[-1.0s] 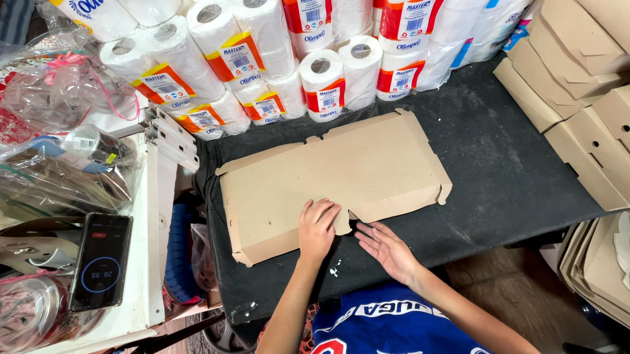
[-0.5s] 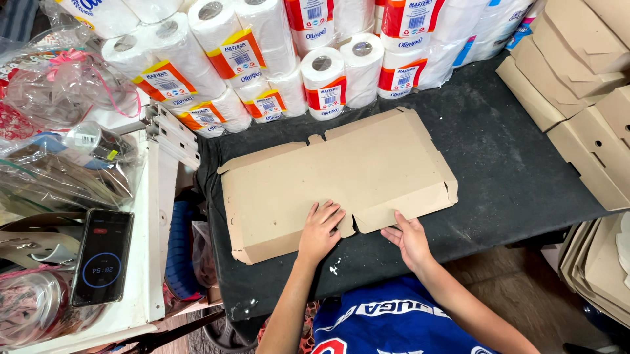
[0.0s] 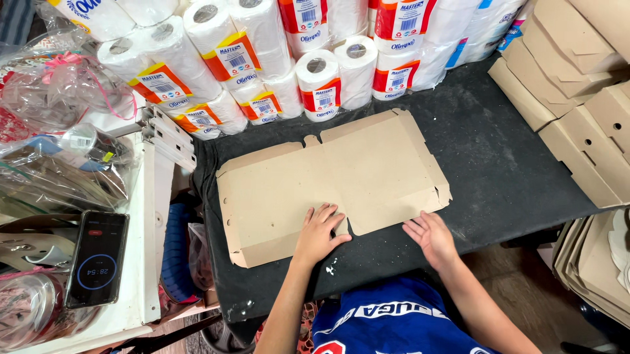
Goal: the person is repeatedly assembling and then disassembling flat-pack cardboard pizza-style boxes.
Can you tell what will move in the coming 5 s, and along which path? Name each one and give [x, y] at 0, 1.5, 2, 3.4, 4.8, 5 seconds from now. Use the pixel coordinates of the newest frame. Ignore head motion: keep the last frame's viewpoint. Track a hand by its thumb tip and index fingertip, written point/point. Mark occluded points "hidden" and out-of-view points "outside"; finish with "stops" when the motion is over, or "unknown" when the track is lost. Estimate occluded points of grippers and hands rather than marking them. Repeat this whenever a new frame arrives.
left hand: [353, 243]/[345, 216] [370, 196]/[359, 178] [287, 233]/[271, 226] [254, 245]/[221, 244] [248, 184]/[227, 177] [247, 185]/[228, 181]
right hand: [423, 213]/[420, 211] [383, 159]/[385, 142] [324, 200]/[315, 186] [307, 226]/[295, 207] unknown

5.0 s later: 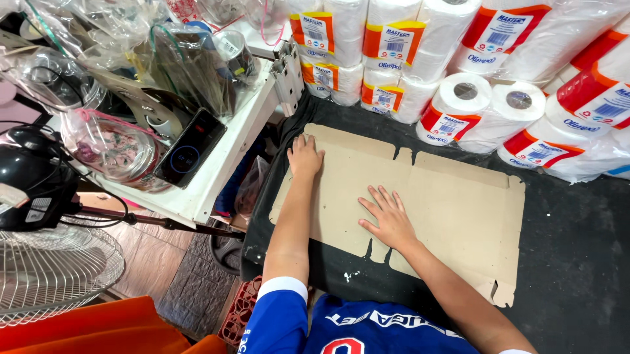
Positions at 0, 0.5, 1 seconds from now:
left hand: [325, 150]/[312, 136] [357, 197]/[347, 177] [363, 221]/[352, 198]
right hand: [357, 221]/[357, 199] [358, 220]/[358, 200] [393, 229]/[395, 213]

